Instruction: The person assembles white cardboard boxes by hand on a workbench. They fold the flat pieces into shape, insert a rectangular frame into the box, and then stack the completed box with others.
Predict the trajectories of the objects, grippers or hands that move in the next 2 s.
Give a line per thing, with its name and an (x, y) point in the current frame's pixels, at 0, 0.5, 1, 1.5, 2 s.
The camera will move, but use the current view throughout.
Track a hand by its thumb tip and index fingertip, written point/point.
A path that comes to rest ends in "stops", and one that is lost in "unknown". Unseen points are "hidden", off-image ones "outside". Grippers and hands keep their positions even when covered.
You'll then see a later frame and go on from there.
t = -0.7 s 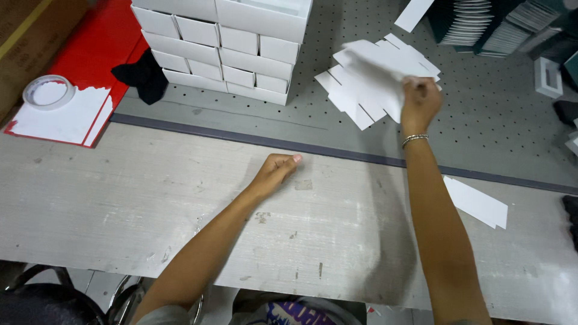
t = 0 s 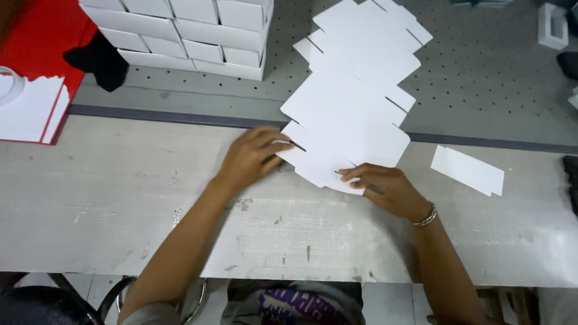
flat white cardboard box blank: (345, 128) (326, 134) (326, 127) stops
left hand: (285, 157)/(292, 149) (296, 182)/(302, 168) (295, 162)/(291, 144) (313, 183)/(321, 162) (300, 162)/(299, 121)
right hand: (355, 188)/(350, 188) (375, 174)/(353, 163) (357, 173)/(355, 174) (338, 171)/(329, 156) (393, 139)/(398, 117)

